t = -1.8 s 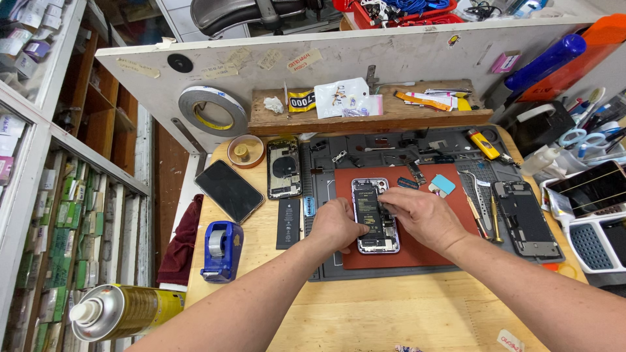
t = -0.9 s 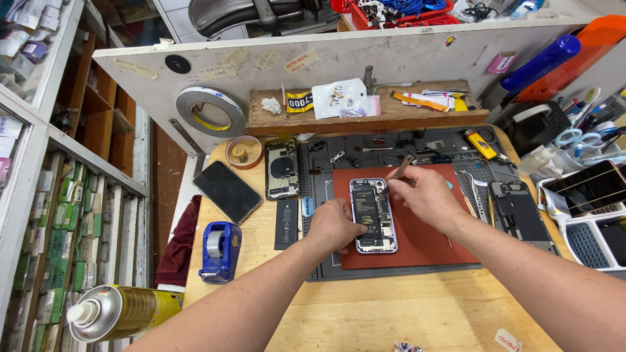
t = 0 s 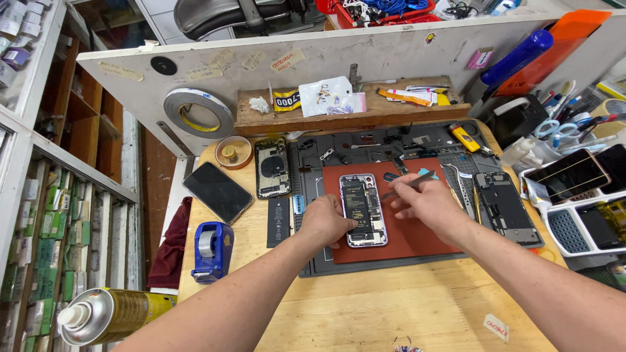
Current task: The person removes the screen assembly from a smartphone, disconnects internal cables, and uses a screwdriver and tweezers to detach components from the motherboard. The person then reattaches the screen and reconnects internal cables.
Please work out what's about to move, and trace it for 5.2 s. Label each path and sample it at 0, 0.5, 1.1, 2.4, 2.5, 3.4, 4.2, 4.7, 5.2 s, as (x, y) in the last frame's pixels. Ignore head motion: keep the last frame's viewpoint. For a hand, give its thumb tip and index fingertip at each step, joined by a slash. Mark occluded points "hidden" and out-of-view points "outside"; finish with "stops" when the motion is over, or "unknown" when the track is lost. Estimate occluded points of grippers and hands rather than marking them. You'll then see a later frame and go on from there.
flat metal pry tool: (410, 185) (403, 193) (406, 194) (411, 191) (425, 193) (461, 217) stops
curved metal tweezers: (464, 193) (464, 193) (464, 193) (464, 193) (464, 193) (464, 193) (454, 176) (412, 213) (377, 207)
left hand: (356, 226)/(340, 218) (357, 226)/(340, 219) (357, 227)/(339, 218) (356, 226)/(341, 218) (354, 227)/(339, 218) (363, 203)/(356, 207) (358, 204)/(359, 204) stops
right hand: (398, 184)/(391, 188) (389, 200)/(385, 204) (390, 205)/(388, 206) (401, 190)/(400, 189) (417, 196)/(421, 188) (391, 222)/(385, 217) (458, 184)/(464, 179) (400, 205)/(400, 203) (380, 213)/(376, 213)

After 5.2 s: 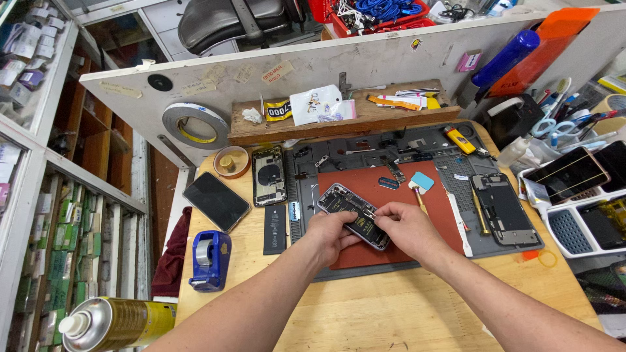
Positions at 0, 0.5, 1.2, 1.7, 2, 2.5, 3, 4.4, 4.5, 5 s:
curved metal tweezers: (373, 212) (371, 218) (393, 209) (388, 219) (390, 220) (447, 196) (435, 212) (435, 212) (435, 212) hidden
gold precision screwdriver: (479, 209) (479, 209) (479, 209) (479, 209) (479, 209) (475, 196) (472, 183) (480, 171) (461, 154) (375, 181)
left hand: (353, 212)/(352, 210) (352, 217)/(352, 212) (351, 213)/(350, 212) (351, 213)/(353, 212) (352, 213)/(353, 214) (343, 208)/(351, 211) (338, 207)/(348, 210) (357, 244)/(347, 197) (355, 243)/(345, 199) (355, 242)/(342, 206)
right hand: (376, 218)/(372, 218) (377, 226)/(380, 223) (399, 216)/(397, 213) (394, 225)/(389, 219) (394, 226)/(388, 222) (442, 199)/(450, 192) (465, 195)/(465, 192) (466, 172)/(472, 166) (451, 156)/(458, 153) (378, 170)/(376, 164)

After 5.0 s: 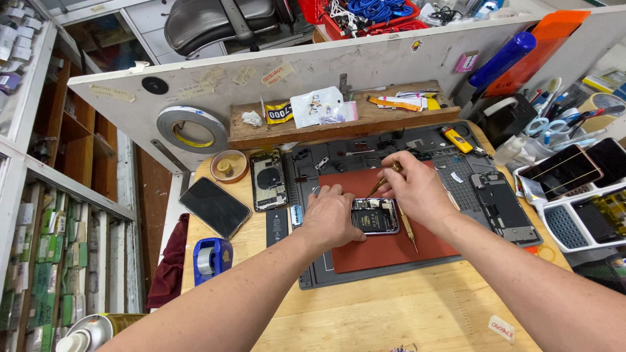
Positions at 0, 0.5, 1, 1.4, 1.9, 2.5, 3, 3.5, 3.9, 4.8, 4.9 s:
gold precision screwdriver: (382, 181) (382, 181) hidden hidden hidden hidden hidden hidden (369, 188) (389, 183) (388, 182)
left hand: (363, 243)/(349, 207) (364, 243)/(350, 207) (363, 242)/(350, 205) (363, 241)/(350, 206) (362, 242)/(350, 205) (363, 241)/(351, 205) (364, 241)/(352, 203) (364, 241)/(351, 204) (364, 242)/(353, 203) (360, 199)/(352, 189) (363, 194)/(359, 190)
right hand: (386, 170)/(383, 165) (387, 172)/(383, 167) (358, 182)/(368, 179) (357, 182)/(362, 174) (365, 182)/(356, 171) (365, 177)/(353, 166) (364, 180)/(367, 173) (363, 180)/(361, 171) (370, 178)/(365, 169) (404, 173)/(403, 166) (403, 173)/(402, 167)

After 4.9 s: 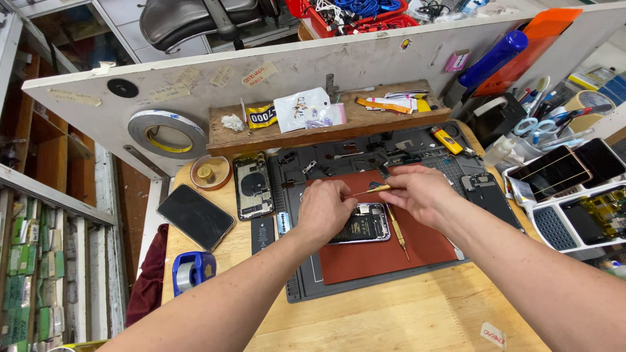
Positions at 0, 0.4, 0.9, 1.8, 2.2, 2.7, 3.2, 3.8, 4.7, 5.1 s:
opened purple smartphone: (351, 224) (351, 224) (351, 224) (350, 222) (347, 224) (342, 225) (342, 225) (345, 226) (339, 227) (338, 227)
curved metal tweezers: hidden (438, 221) (438, 221) (423, 205) (377, 217) (356, 212) (355, 214) (356, 213) (355, 215) (342, 221)
gold precision screwdriver: (378, 189) (418, 169) (500, 220) (475, 236) (457, 249) stops
left hand: (352, 202)/(347, 196) (348, 171)/(346, 170) (342, 164)/(342, 163) (348, 253)/(334, 214) (344, 254)/(329, 201) (339, 255)/(326, 200) (339, 257)/(324, 195) (339, 256)/(323, 194) (336, 249)/(321, 194) (335, 249)/(320, 191)
right hand: (392, 178)/(391, 171) (425, 166)/(428, 164) (477, 198)/(475, 193) (421, 214)/(428, 208) (378, 230)/(377, 220) (360, 219)/(357, 213) (363, 221)/(361, 216) (364, 221)/(362, 214) (361, 223)/(362, 218) (349, 229)/(348, 220)

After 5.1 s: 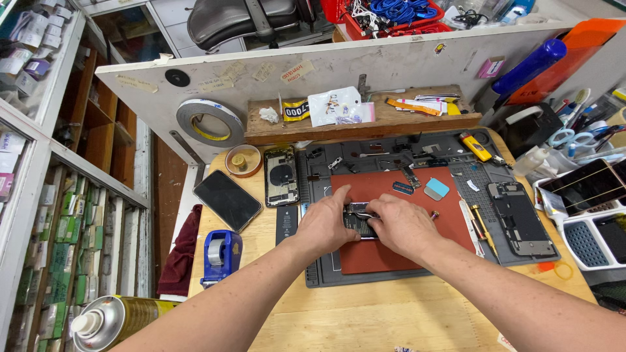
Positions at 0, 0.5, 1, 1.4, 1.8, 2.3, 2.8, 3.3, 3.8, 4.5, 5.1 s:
curved metal tweezers: (365, 215) (367, 214) (367, 215) (368, 220) (356, 216) stops
left hand: (357, 240)/(346, 185) (359, 240)/(346, 183) (338, 206)/(341, 194) (348, 225)/(344, 205) (356, 242)/(342, 204) (350, 231)/(342, 209) (349, 230)/(342, 208) (347, 227)/(340, 213) (346, 226)/(342, 214) (349, 230)/(340, 215) (349, 232)/(344, 201)
right hand: (372, 223)/(371, 215) (376, 223)/(376, 215) (375, 224)/(375, 217) (375, 225)/(377, 219) (361, 221)/(361, 216) (360, 224)/(360, 217) (358, 226)/(360, 219) (359, 225)/(359, 220) (355, 227)/(355, 218) (360, 220)/(360, 215) (361, 224)/(360, 214)

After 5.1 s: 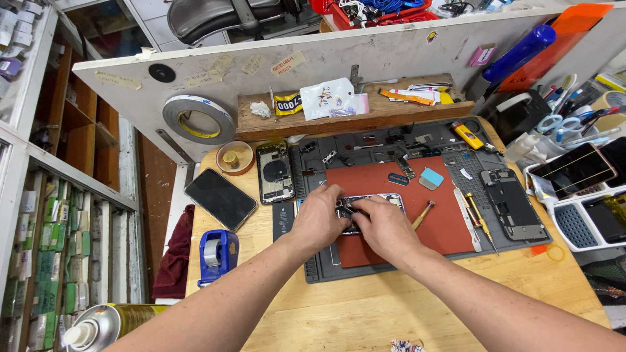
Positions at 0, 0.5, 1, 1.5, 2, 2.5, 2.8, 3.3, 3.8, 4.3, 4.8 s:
curved metal tweezers: (349, 208) (366, 213) (369, 200) (398, 210) (440, 201) (451, 199) (443, 197) (441, 192) (452, 209) (463, 227) hidden
phone logic board: (348, 202) (358, 201) (359, 192) (361, 187) (365, 185) (322, 195) (276, 181) (281, 171) stops
phone logic board: (405, 167) (405, 167) (405, 167) (405, 167) (405, 167) (405, 167) (405, 167) (405, 167) (405, 164) (412, 170) (397, 185)
left hand: (346, 224)/(340, 195) (347, 225)/(341, 201) (350, 225)/(343, 199) (351, 193)/(351, 181) (350, 192)/(345, 184) (314, 208)/(301, 206) (272, 184)/(261, 186) (272, 176)/(261, 176) (326, 209)/(314, 189) (364, 242)/(354, 206) (353, 191)/(345, 187)
right hand: (357, 216)/(356, 206) (370, 222)/(370, 212) (373, 209)/(376, 200) (400, 216)/(402, 209) (440, 207)/(442, 205) (451, 207)/(455, 201) (441, 205)/(446, 201) (438, 196)/(445, 188) (410, 175)/(415, 169) (423, 182)/(424, 181) (410, 199)/(409, 197)

